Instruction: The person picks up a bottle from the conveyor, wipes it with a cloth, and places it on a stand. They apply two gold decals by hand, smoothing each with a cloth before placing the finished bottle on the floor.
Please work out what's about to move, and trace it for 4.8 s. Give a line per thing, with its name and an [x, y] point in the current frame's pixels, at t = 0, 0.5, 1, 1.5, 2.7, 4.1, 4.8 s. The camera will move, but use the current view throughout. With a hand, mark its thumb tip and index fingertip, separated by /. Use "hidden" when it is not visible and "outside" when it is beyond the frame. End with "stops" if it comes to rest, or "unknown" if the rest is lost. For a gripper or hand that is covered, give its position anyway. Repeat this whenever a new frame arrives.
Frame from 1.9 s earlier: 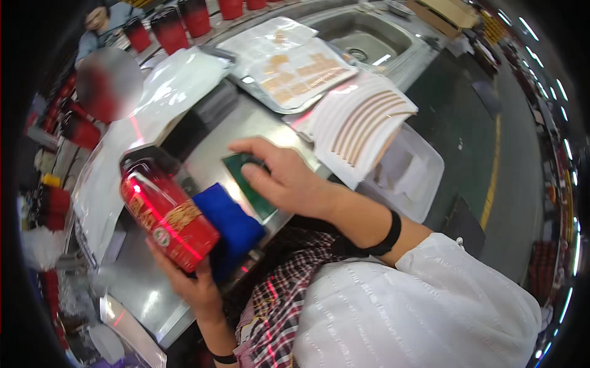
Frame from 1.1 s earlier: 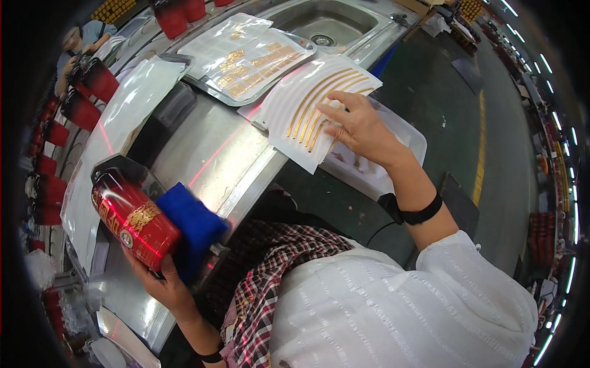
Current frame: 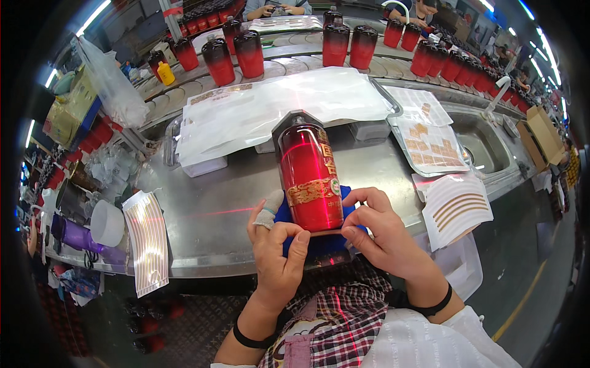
thin gold strip decal: [323, 233] [316, 227] [321, 226] [318, 227] [316, 227] [321, 228] [338, 223]
left hand: [307, 232]/[301, 233] [292, 227]/[290, 229] [307, 224]/[284, 203] [299, 222]/[285, 202] [290, 232]/[279, 213] [303, 243]/[298, 235] [308, 251]/[313, 251]
right hand: [344, 235]/[351, 230] [342, 225]/[349, 220] [343, 225]/[350, 222] [342, 226]/[352, 224] [342, 225]/[351, 223] [341, 225]/[350, 224] [357, 225]/[359, 223]

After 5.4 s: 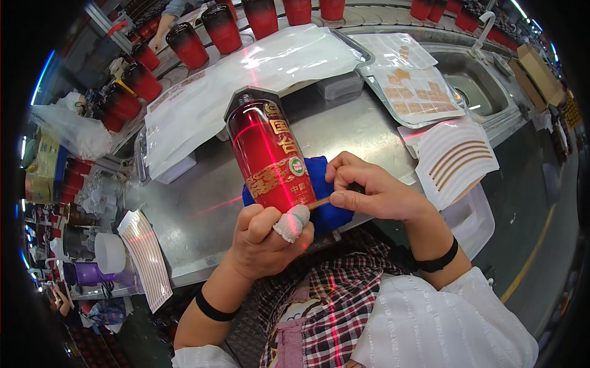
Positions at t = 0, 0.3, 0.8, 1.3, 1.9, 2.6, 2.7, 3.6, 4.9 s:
thin gold strip decal: [313, 204] [310, 206] [310, 205] [312, 205] [306, 209] [304, 208] [304, 208] [302, 213] [307, 205]
left hand: [299, 230]/[305, 232] [292, 234]/[296, 236] [291, 232]/[297, 233] [293, 229]/[297, 232] [289, 233]/[293, 235] [291, 232]/[295, 233] [290, 232]/[295, 235] [290, 223]/[262, 201] [289, 233]/[294, 235]

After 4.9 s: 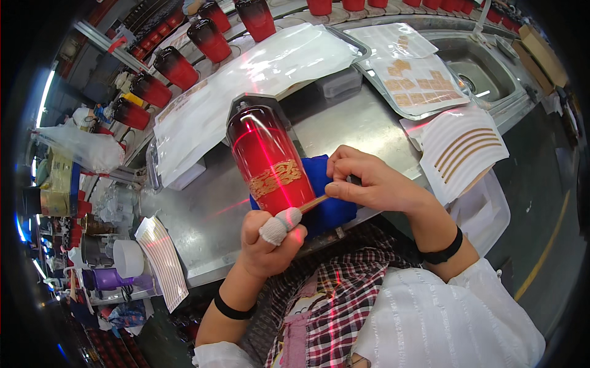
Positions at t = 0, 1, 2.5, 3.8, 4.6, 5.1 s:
thin gold strip decal: [311, 204] [310, 207] [305, 208] [296, 214] [299, 212] [300, 210]
left hand: [296, 231]/[300, 233] [294, 227]/[298, 231] [295, 233]/[299, 232] [289, 219]/[253, 187] [288, 210]/[250, 173] [283, 207]/[249, 172]
right hand: [330, 194]/[341, 190] [329, 201]/[343, 193] [321, 201]/[334, 194] [315, 214]/[300, 165] [315, 213]/[300, 165] unknown

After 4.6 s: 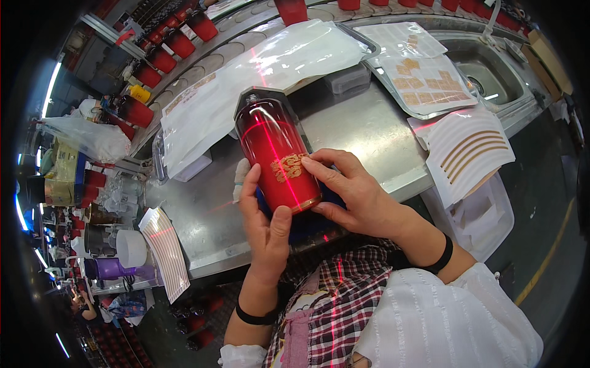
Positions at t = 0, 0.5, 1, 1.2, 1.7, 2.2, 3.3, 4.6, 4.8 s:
left hand: [292, 204]/[255, 166] [288, 201]/[255, 165] [293, 197]/[254, 164] [296, 196]/[255, 162] [300, 194]/[255, 160] [299, 223]/[299, 209] [291, 229]/[298, 223] [308, 208]/[261, 174] [303, 209]/[255, 175]

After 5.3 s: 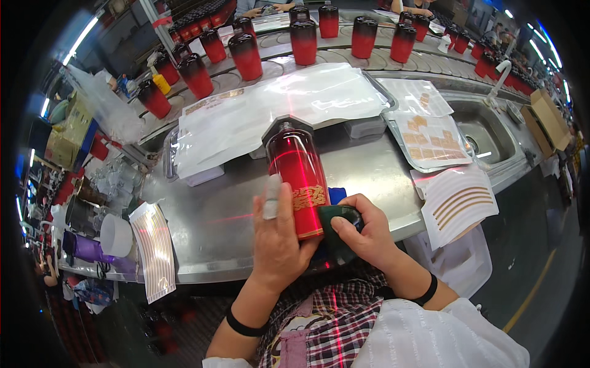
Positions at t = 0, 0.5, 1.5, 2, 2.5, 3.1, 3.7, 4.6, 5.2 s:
red and black glass bottle: [298, 182] [294, 186] [292, 194] [295, 193] [294, 197] [297, 186] stops
dark green squeegee card: [340, 228] [336, 231] hidden hidden hidden hidden hidden [327, 172] [332, 168]
thin gold strip decal: [310, 235] [304, 237] [307, 251] [311, 249] [314, 252] [314, 240] stops
square gold character decal: hidden hidden hidden hidden hidden [306, 165] [297, 171] stops
left hand: [317, 233]/[279, 189] [314, 236]/[274, 190] [303, 244]/[258, 203] [302, 245]/[261, 201] [304, 250]/[260, 205] [317, 242]/[270, 193] [286, 168]/[268, 150] [277, 173]/[266, 153] [285, 168]/[267, 151]
right hand: [333, 222]/[337, 211] [332, 224]/[335, 212] [457, 136]/[452, 131] [452, 123]/[457, 121] [400, 103]/[406, 101] [318, 162]/[324, 154] [307, 171]/[312, 159] [308, 204]/[301, 168] [311, 198]/[306, 163]

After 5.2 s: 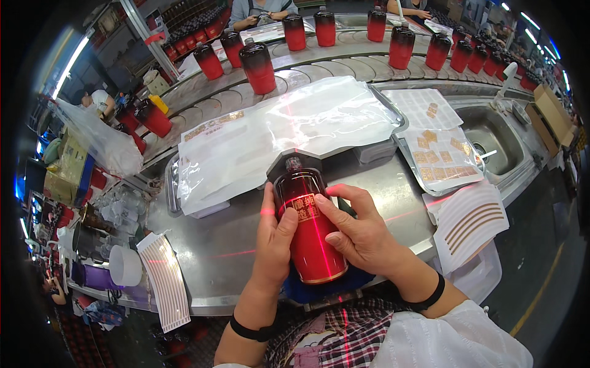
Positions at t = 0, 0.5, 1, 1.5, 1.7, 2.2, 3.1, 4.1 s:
dark green squeegee card: [346, 207] hidden hidden hidden hidden hidden [313, 210] hidden
left hand: [296, 209]/[275, 182] [285, 208]/[277, 182] [291, 209]/[283, 180] [298, 210]/[290, 181] [299, 209]/[291, 182] [299, 208]/[292, 182] [273, 230]/[275, 203] [282, 262]/[278, 233]
right hand: [324, 238]/[318, 203] [329, 235]/[322, 196] [330, 235]/[319, 198] [325, 236]/[313, 201] [324, 236]/[315, 201] [328, 228]/[321, 194] [309, 211]/[310, 194] [302, 189]/[304, 174]

